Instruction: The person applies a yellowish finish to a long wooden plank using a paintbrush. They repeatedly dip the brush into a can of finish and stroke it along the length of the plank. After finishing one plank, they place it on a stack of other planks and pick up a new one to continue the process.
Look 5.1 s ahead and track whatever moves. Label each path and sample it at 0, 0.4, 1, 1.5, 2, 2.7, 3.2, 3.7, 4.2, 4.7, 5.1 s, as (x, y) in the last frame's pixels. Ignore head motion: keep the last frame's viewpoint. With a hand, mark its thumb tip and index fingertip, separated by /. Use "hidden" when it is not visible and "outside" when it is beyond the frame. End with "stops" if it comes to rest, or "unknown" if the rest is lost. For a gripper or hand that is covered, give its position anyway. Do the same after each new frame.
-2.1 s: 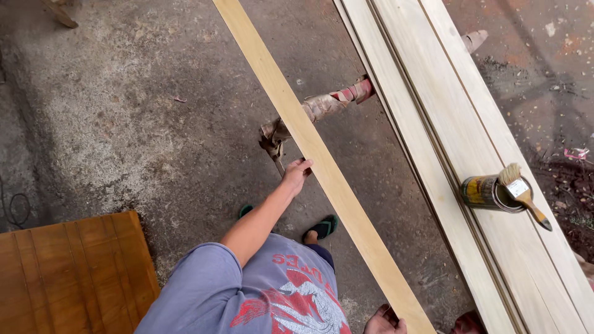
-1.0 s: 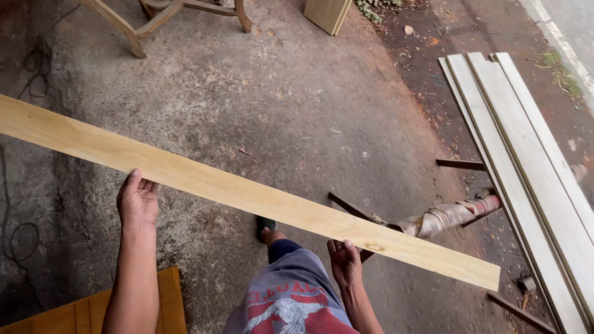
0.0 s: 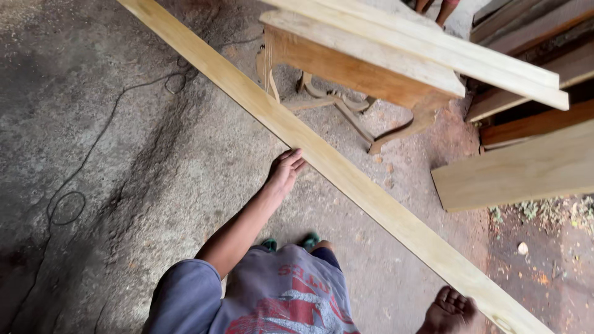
long yellowish wooden plank: (316, 152) (341, 127) (322, 120) (295, 96) (286, 31) (304, 7) (305, 2) outside outside outside hidden
left hand: (298, 152)/(300, 149) (325, 119)/(326, 117) (308, 117)/(308, 117) (275, 92)/(275, 91) (233, 27)/(212, 24) (276, 18)/outside (272, 12)/outside (273, 7)/outside outside (387, 36)/(391, 27) (391, 129)/(385, 126)
right hand: (475, 296)/(471, 288) (488, 262)/(484, 254) (497, 214)/(488, 211) (450, 140)/(445, 138) (418, 61)/(406, 66) (415, 34)/outside (414, 26)/outside (424, 17)/outside (328, 205)/(326, 226) (342, 197)/(346, 216) (290, 243)/(279, 246)

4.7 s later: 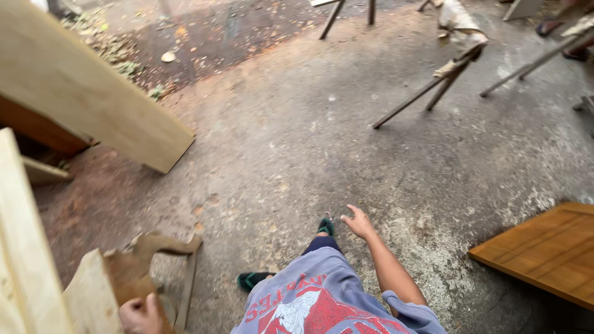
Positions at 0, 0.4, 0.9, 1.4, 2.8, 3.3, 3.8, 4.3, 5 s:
long pale wooden plank: hidden (365, 2) (365, 2) (365, 2) (365, 2) (365, 2) (448, 75) (463, 60) (468, 61)
left hand: (169, 286)/(154, 289) (253, 215)/(250, 221) (352, 142)/(345, 145) (498, 111)/(487, 113) (455, 58)/(453, 41) (470, 63)/(459, 49) (451, 74)/(445, 62) (448, 78)/(445, 69) (462, 69)/(458, 58)
right hand: (338, 216)/(346, 201) (399, 229)/(403, 234) (450, 240)/(446, 244) (536, 204)/(526, 204) (552, 43)/(551, 38) (522, 10)/(518, 7) (533, 39)/(523, 27) (541, 49)/(528, 37) (537, 52)/(529, 40)

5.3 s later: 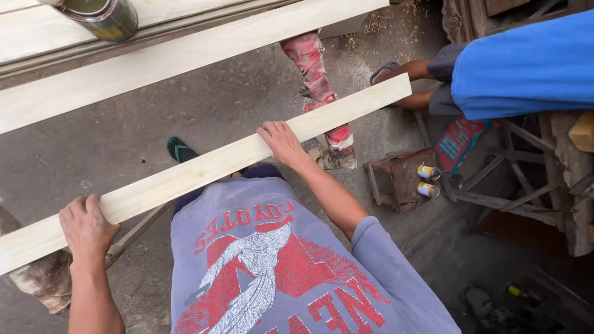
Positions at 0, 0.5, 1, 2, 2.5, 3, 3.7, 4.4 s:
long pale wooden plank: (162, 187) (128, 212) outside stops
open can of finish: (100, 14) (100, 14) outside outside outside outside outside outside
yellow-handled paintbrush: (199, 67) (199, 67) outside outside (11, 95) (100, 136) (11, 147) (45, 153)
left hand: (115, 221)/(98, 197) (128, 169)/(85, 145) (87, 23)/(21, 5) (22, 104)/outside (38, 130)/outside (28, 167)/outside (32, 178)/outside (42, 179)/outside
right hand: (276, 150)/(263, 132) (259, 160)/(257, 128) (249, 154)/(268, 129) (33, 59)/(57, 27) (37, 87)/(45, 82) (17, 146)/(33, 130) outside outside/(0, 144)

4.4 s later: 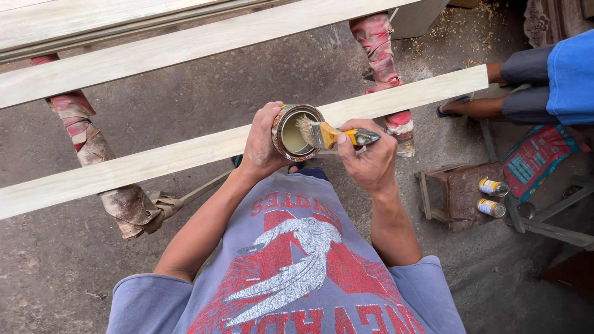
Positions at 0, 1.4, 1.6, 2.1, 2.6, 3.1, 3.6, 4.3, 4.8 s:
open can of finish: (298, 132) (254, 135) (262, 136) (273, 140) (275, 122) (278, 111) (269, 116) (308, 97) (329, 85)
yellow-handled paintbrush: (332, 135) (369, 132) (327, 135) (351, 127) (378, 109) (404, 97) (436, 79) (510, 76) (382, 76)
left hand: (304, 156)/(279, 108) (272, 156)/(237, 117) (277, 158)/(243, 116) (284, 161)/(257, 122) (290, 148)/(251, 112) (290, 140)/(256, 112) (283, 146)/(247, 119) (323, 125)/(283, 91) (337, 113)/(308, 63)
right hand: (340, 133)/(345, 127) (370, 131)/(374, 127) (328, 142)/(331, 136) (352, 130)/(355, 125) (378, 114)/(381, 111) (407, 99)/(406, 99) (440, 79)/(439, 82) (520, 76)/(519, 76) (384, 78)/(388, 70)

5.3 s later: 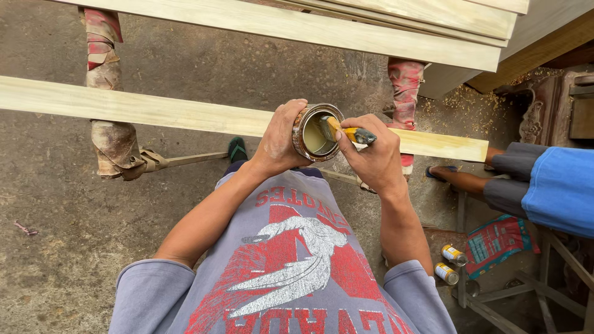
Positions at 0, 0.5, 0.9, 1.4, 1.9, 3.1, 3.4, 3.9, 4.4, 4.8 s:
open can of finish: (317, 132) (311, 138) (283, 131) (237, 104) (236, 110) (267, 105) (265, 103) (266, 103) (283, 106) (296, 113)
yellow-handled paintbrush: (341, 131) (333, 137) (344, 144) (372, 139) (313, 115) (415, 140) (422, 134) (459, 142) (422, 114) (371, 115)
left hand: (314, 157)/(305, 104) (310, 163)/(297, 112) (293, 155)/(265, 104) (270, 132)/(213, 85) (267, 143)/(212, 96) (284, 144)/(249, 95) (287, 140)/(252, 95) (284, 141)/(255, 96) (304, 137)/(265, 85) (309, 141)/(280, 83)
right hand: (339, 132)/(344, 124) (332, 139)/(337, 131) (357, 143)/(361, 136) (375, 142)/(378, 140) (313, 122)/(315, 116) (414, 139)/(414, 140) (431, 131)/(429, 132) (466, 141)/(465, 144) (427, 115)/(429, 113) (382, 109)/(384, 104)

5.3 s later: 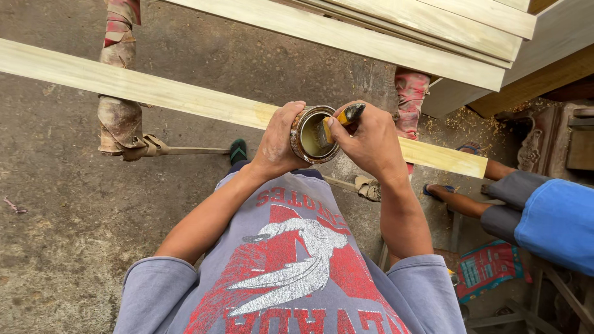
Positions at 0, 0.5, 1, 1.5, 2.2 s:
open can of finish: (316, 135) (317, 134) (295, 116) stops
yellow-handled paintbrush: (334, 124) (358, 133) (367, 145) (390, 164) (435, 171)
left hand: (315, 156)/(302, 105) (315, 158)/(304, 104) (307, 145)/(288, 95) (306, 153)/(286, 102) (310, 151)/(285, 101)
right hand: (331, 118)/(339, 116) (361, 125)/(364, 125) (376, 147)/(376, 145) (397, 163)/(399, 161) (442, 170)/(438, 171)

